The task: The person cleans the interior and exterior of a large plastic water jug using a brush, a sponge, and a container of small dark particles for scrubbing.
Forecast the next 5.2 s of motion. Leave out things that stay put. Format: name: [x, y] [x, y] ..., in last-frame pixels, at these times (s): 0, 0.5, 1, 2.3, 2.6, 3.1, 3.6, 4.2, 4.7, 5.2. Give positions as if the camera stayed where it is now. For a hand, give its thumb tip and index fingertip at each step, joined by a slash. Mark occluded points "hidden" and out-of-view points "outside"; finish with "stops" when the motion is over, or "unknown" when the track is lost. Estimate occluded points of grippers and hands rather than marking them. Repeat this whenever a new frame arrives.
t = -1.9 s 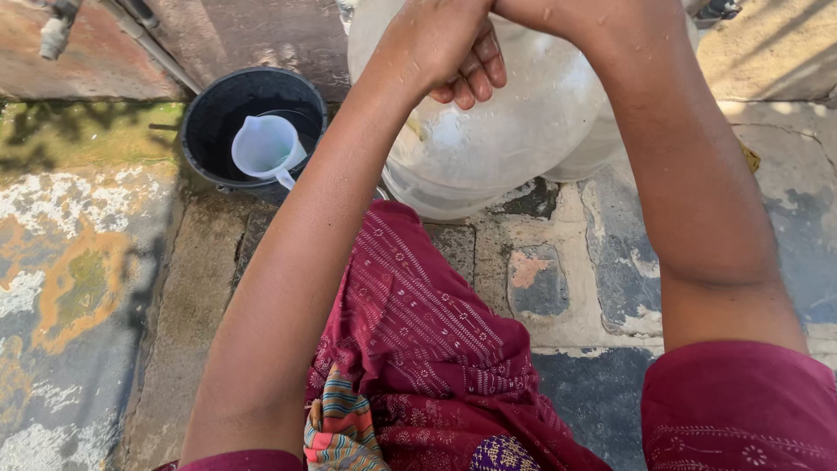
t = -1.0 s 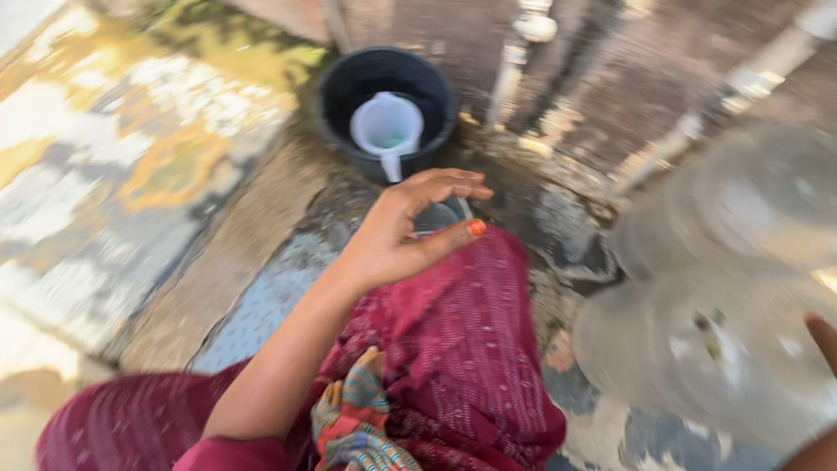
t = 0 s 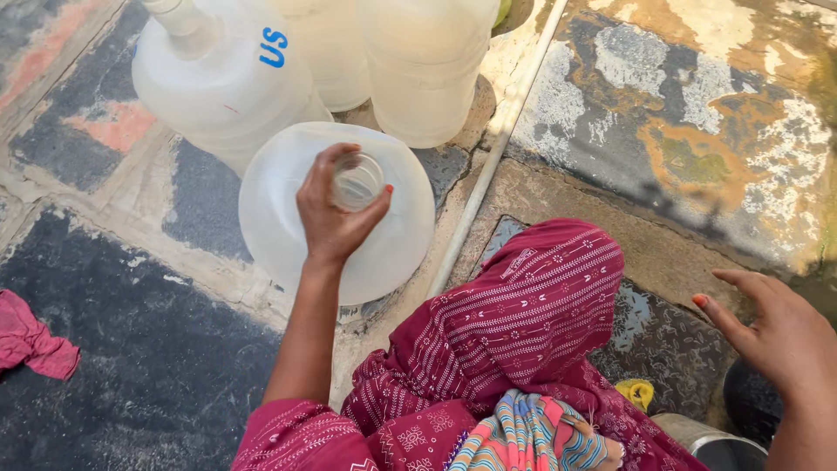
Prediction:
large translucent plastic water jug: [337, 213] [438, 137] [578, 193] [619, 170] [622, 170] [616, 184] [631, 202] [641, 224] [648, 233] [640, 231]
handful of small dark gravel: hidden hidden hidden hidden hidden [678, 309] [674, 319] [806, 307] outside outside
left hand: [383, 189]/[350, 154] [457, 106]/[426, 68] [614, 159]/[612, 115] [637, 165]/[639, 114] [649, 162]/[647, 115] [658, 165]/[642, 123] [685, 219]/[706, 174] [755, 268]/[785, 227] [796, 283]/[813, 242] [796, 280]/[807, 241]
right hand: [703, 310]/[729, 282] [548, 181]/[547, 152] [706, 216]/[671, 226] [611, 318]/[628, 303] [611, 312]/[617, 303] [706, 302]/[692, 299] [703, 307]/[691, 305] outside outside outside

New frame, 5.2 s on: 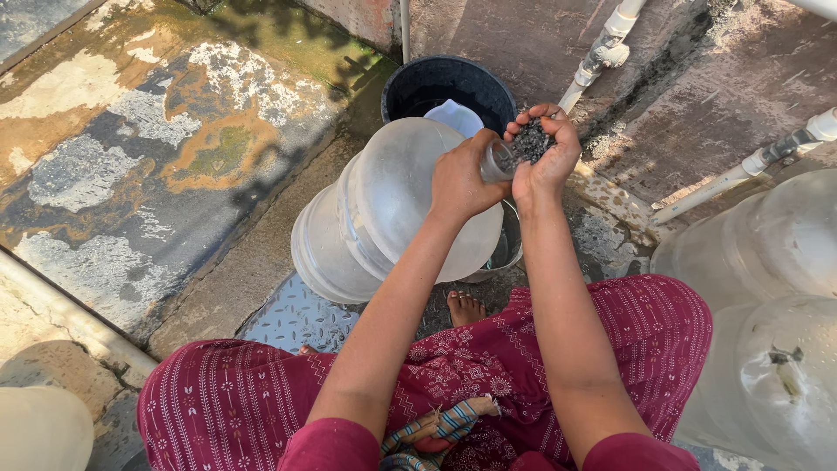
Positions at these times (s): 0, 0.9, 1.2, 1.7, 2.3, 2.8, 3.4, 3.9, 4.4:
large translucent plastic water jug: [395, 209] [390, 206] [390, 204] [387, 198] [343, 174] [340, 165] [353, 180] [387, 195] [397, 208]
handful of small dark gravel: hidden hidden hidden hidden hidden hidden [483, 220] [504, 210] [534, 149]
left hand: [512, 179]/[499, 145] [511, 181]/[497, 142] [514, 176]/[498, 141] [486, 176]/[476, 132] [378, 171]/[364, 132] [369, 158]/[353, 126] [394, 167]/[379, 130] [453, 184]/[446, 140] [493, 195]/[491, 156]
right hand: [551, 118]/[539, 113] [561, 107]/[519, 122] [569, 109]/[525, 120] [576, 113]/[557, 115] [455, 233]/[473, 225] [445, 251]/[451, 250] [495, 205]/[488, 209] [516, 191]/[511, 189] [566, 126]/[548, 120]

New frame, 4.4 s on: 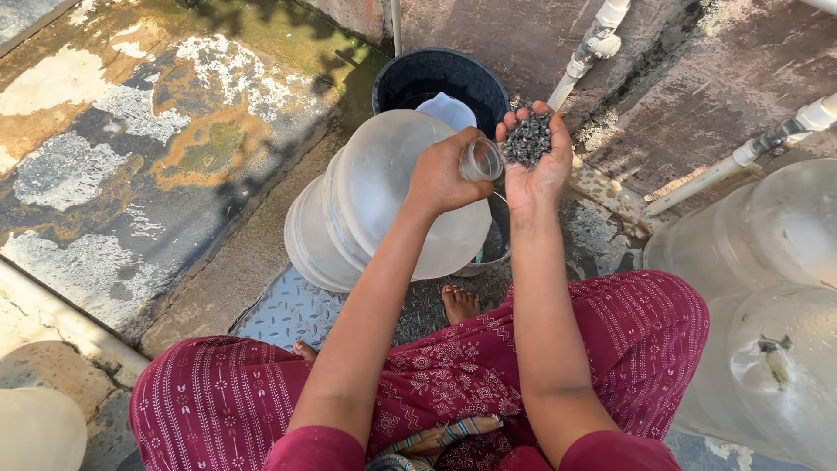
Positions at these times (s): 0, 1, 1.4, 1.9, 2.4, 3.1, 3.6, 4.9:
large translucent plastic water jug: [388, 200] [379, 206] [354, 193] [303, 195] [309, 229] [315, 241] [310, 235] [311, 229]
purple and teal toothbrush: [480, 250] [480, 250] [480, 250] [467, 217] [437, 143] [302, 159] [320, 128] [292, 162]
left hand: [485, 187]/[483, 147] [490, 200]/[484, 159] [417, 175]/[397, 132] [326, 161]/[301, 132] [338, 193]/[319, 152] [343, 227]/[340, 172] [333, 207]/[330, 158] [323, 210]/[331, 157]
right hand: [560, 116]/[542, 110] [567, 100]/[542, 119] [459, 206]/[466, 206] [478, 247]/[489, 230] [466, 149]/[461, 136] [295, 136]/[303, 136] [321, 75]/[328, 90] [263, 113]/[291, 129]

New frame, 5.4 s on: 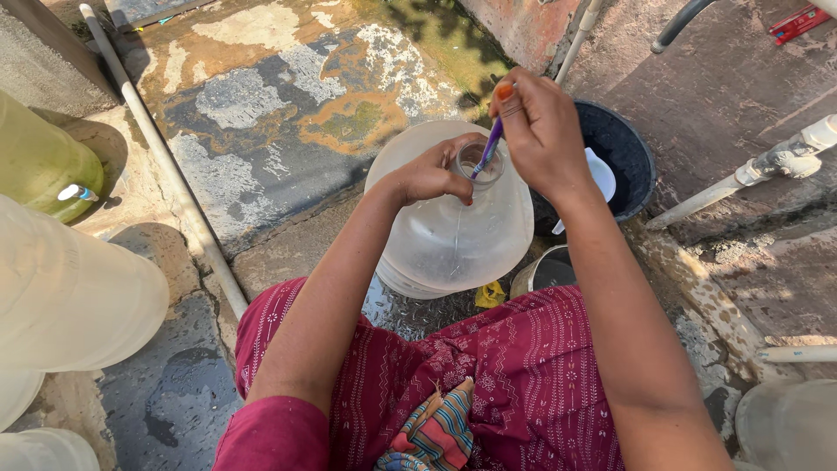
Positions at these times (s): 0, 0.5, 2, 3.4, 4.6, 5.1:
large translucent plastic water jug: [450, 209] [453, 210] [446, 199] [447, 194] [452, 192] [446, 188]
purple and teal toothbrush: [493, 137] [504, 132] [496, 143] [482, 154] [519, 135] [516, 138]
left hand: [467, 199]/[494, 155] [465, 201]/[495, 157] [463, 201]/[487, 148] [461, 201]/[487, 153] [475, 197]/[481, 134] [452, 196]/[483, 136]
right hand: [505, 84]/[506, 111] [511, 84]/[513, 115] [516, 87]/[513, 114] [482, 98]/[488, 123] [547, 83]/[539, 108] [549, 86]/[540, 115]

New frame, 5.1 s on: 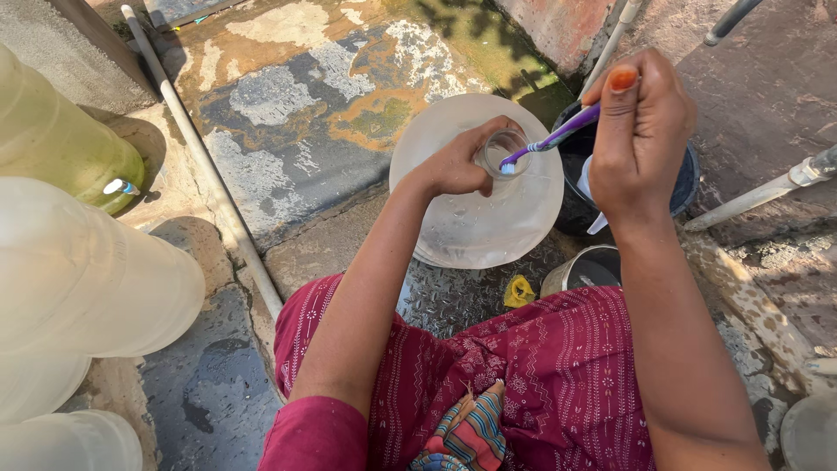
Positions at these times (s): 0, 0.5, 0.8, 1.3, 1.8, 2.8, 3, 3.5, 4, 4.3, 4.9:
purple and teal toothbrush: [562, 131] [564, 132] [513, 148] [524, 148] [527, 148] [534, 149] [558, 151] [555, 148] [549, 157] [532, 160] [548, 161]
left hand: [484, 190]/[517, 128] [479, 187]/[520, 137] [479, 187]/[521, 133] [481, 191]/[521, 136] [482, 196]/[519, 139] [481, 199]/[519, 151] stops
right hand: [600, 77]/[586, 108] [604, 78]/[587, 113] [511, 95]/[515, 111] [525, 95]/[528, 114] [529, 103]/[532, 119] [536, 110]/[547, 125] [581, 122]/[579, 141] [566, 123]/[574, 136] [552, 132]/[564, 141] [530, 134]/[545, 138] [554, 143]/[568, 148]

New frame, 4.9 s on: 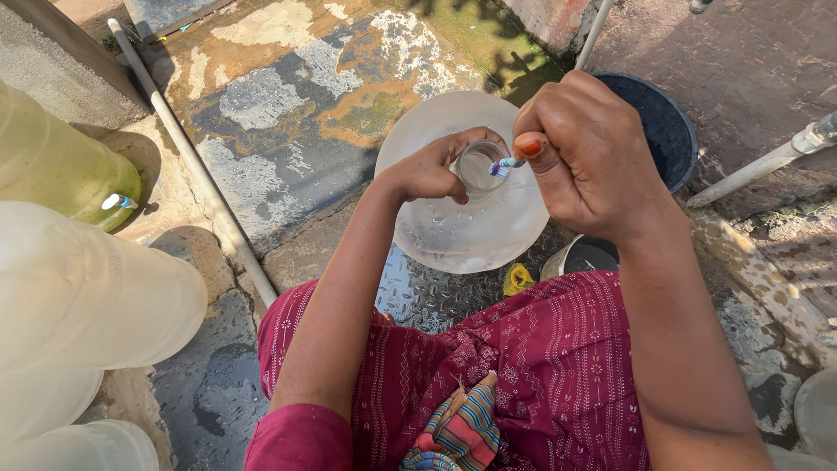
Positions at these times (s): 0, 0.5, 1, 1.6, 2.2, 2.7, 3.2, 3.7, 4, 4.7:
purple and teal toothbrush: [511, 164] [486, 143] [487, 136] [515, 136] [527, 128] [511, 130] [515, 141] [517, 138] [472, 135] [516, 126]
left hand: [462, 204]/[500, 149] [486, 191]/[485, 111] [496, 188]/[463, 113] [463, 225]/[480, 131] [475, 222]/[471, 129] [478, 207]/[472, 113] [475, 208]/[472, 112] [481, 202]/[474, 110] [491, 190]/[467, 118] [477, 201]/[461, 128]
right hand: [516, 145]/[532, 149] [488, 115]/[489, 125] [500, 98]/[500, 108] [523, 97]/[526, 122] [534, 81]/[539, 106] [519, 93]/[525, 111] [521, 106]/[528, 126] [520, 108]/[529, 123] [480, 128]/[483, 129] [531, 83]/[533, 104]

